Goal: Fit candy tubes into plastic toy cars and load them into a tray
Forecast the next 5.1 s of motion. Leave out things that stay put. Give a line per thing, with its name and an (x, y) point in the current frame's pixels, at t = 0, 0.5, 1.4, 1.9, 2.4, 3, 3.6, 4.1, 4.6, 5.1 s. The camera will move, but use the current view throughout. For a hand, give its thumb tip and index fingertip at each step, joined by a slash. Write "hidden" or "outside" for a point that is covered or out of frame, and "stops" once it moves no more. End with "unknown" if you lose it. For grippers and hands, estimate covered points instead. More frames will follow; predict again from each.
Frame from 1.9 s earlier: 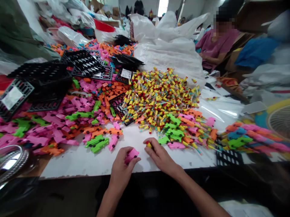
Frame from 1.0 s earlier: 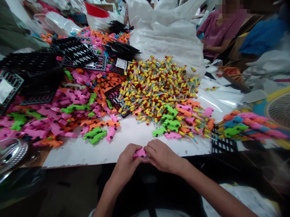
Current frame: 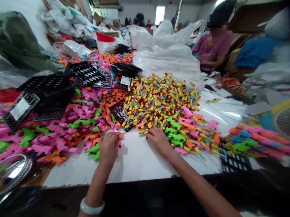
orange toy car: (118, 136) (139, 153) (147, 160) (149, 161) (152, 170) (160, 140) stops
pink toy car: (115, 150) (115, 150) (115, 150) (115, 150) (115, 150) (123, 150) (129, 156) (140, 164) (140, 161) (143, 165)
yellow candy tube: (144, 132) (152, 152) (157, 157) (155, 160) hidden hidden hidden (150, 145) stops
yellow candy tube: hidden hidden hidden hidden hidden hidden (146, 150) (154, 156) (152, 156) hidden
left hand: (120, 137)/(121, 135) (141, 157)/(143, 148) (150, 161)/(148, 157) (151, 163)/(151, 162) (151, 166)/(151, 170) (123, 151)/(119, 148) (131, 156)/(132, 154) (139, 157)/(144, 157) (143, 160)/(141, 156) (142, 163)/(141, 161)
right hand: (148, 138)/(145, 136) (145, 154)/(145, 151) (155, 161)/(152, 155) (157, 161)/(151, 158) (154, 171)/(155, 173) (156, 139)/(154, 131) (145, 152)/(143, 150) (149, 160)/(145, 158) (153, 159)/(148, 155) (148, 171)/(151, 167)

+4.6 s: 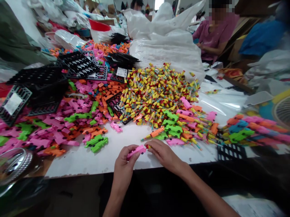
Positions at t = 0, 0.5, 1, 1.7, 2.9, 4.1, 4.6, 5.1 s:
pink toy car: (136, 152) (140, 156) (171, 114) (163, 120) stops
pink toy car: (116, 127) (116, 127) (116, 128) (124, 141) (139, 150) (144, 146) (152, 113) (166, 104)
yellow candy tube: hidden hidden hidden (135, 127) (146, 145) hidden hidden hidden
left hand: (139, 151)/(138, 147) (139, 154)/(138, 152) (120, 133)/(117, 126) (128, 139)/(118, 136) (137, 154)/(140, 152) unknown
right hand: (149, 150)/(144, 146) (144, 161)/(147, 158) (168, 123)/(170, 115) (137, 129)/(135, 126) (148, 147)/(142, 142) (149, 153)/(151, 143) (167, 118)/(167, 114) (150, 141)/(149, 132)

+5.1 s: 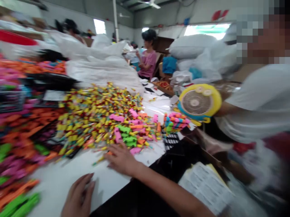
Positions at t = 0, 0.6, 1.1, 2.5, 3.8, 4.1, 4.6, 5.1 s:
orange toy car: (109, 154) (93, 173) hidden hidden hidden hidden hidden hidden
green toy car: (26, 206) (26, 206) (26, 206) (72, 192) stops
yellow candy tube: (101, 160) (82, 180) hidden hidden hidden hidden hidden hidden
yellow candy tube: hidden hidden hidden (93, 147) (84, 188) (83, 197) (78, 195) (108, 176)
left hand: (91, 184)/(91, 179) (73, 194)/(71, 184) (75, 190)/(74, 181) (65, 193)/(71, 186) (87, 189)/(89, 193) (83, 198)/(88, 202) (81, 198)/(85, 196) (107, 182)/(108, 184)
right hand: (106, 169)/(104, 157) (96, 173)/(88, 170) (100, 151)/(94, 146) (89, 154)/(89, 154) (80, 176)/(84, 184) (76, 184)/(84, 191) (68, 184)/(79, 188) (102, 171)/(106, 173)

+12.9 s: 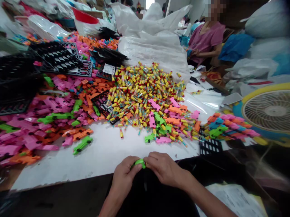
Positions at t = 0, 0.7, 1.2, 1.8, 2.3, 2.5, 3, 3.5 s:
green toy car: (140, 163) (158, 111) stops
green toy car: (83, 145) (81, 144) (99, 153) (120, 154) (122, 155) (122, 155) (125, 160) (124, 156)
yellow candy tube: (121, 133) (121, 133) (121, 142) (133, 147) (131, 152) (131, 152) (131, 148) (130, 143)
left hand: (141, 164)/(142, 164) (87, 143)/(80, 140) (106, 152)/(104, 147) (122, 154)/(124, 148) (124, 156)/(126, 151) (124, 156)/(126, 152) (126, 157)/(128, 155) (125, 150)/(127, 147)
right hand: (148, 168)/(146, 165) (170, 126)/(168, 116) (120, 143)/(116, 142) (131, 150)/(128, 148) (131, 153)/(127, 154) (131, 153)/(128, 155) (128, 165)/(133, 161) (133, 154)/(134, 149)

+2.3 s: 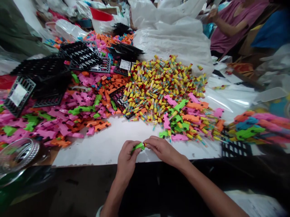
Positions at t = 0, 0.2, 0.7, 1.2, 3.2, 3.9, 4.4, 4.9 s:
green toy car: (139, 146) (139, 147) (141, 152) (140, 148) (187, 97) stops
orange toy car: (102, 126) (102, 126) (102, 126) (102, 126) (108, 128) (141, 144) (142, 146) (145, 146)
yellow candy tube: (146, 145) (146, 145) (146, 141) (145, 136) hidden hidden hidden hidden
yellow candy tube: hidden hidden hidden hidden (266, 109) (183, 135) (154, 144) (155, 145)
left hand: (140, 147)/(142, 143) (140, 147)/(142, 144) (141, 149)/(143, 147) (142, 142)/(142, 140) (107, 129)/(107, 127) (140, 146)/(137, 135) (144, 147)/(145, 143) (146, 148)/(148, 147)
right hand: (146, 146)/(142, 146) (147, 146)/(143, 147) (144, 157)/(148, 154) (148, 146)/(148, 142) (236, 107)/(257, 89) (147, 146)/(141, 140) (155, 146)/(149, 140) (156, 146)/(149, 142)

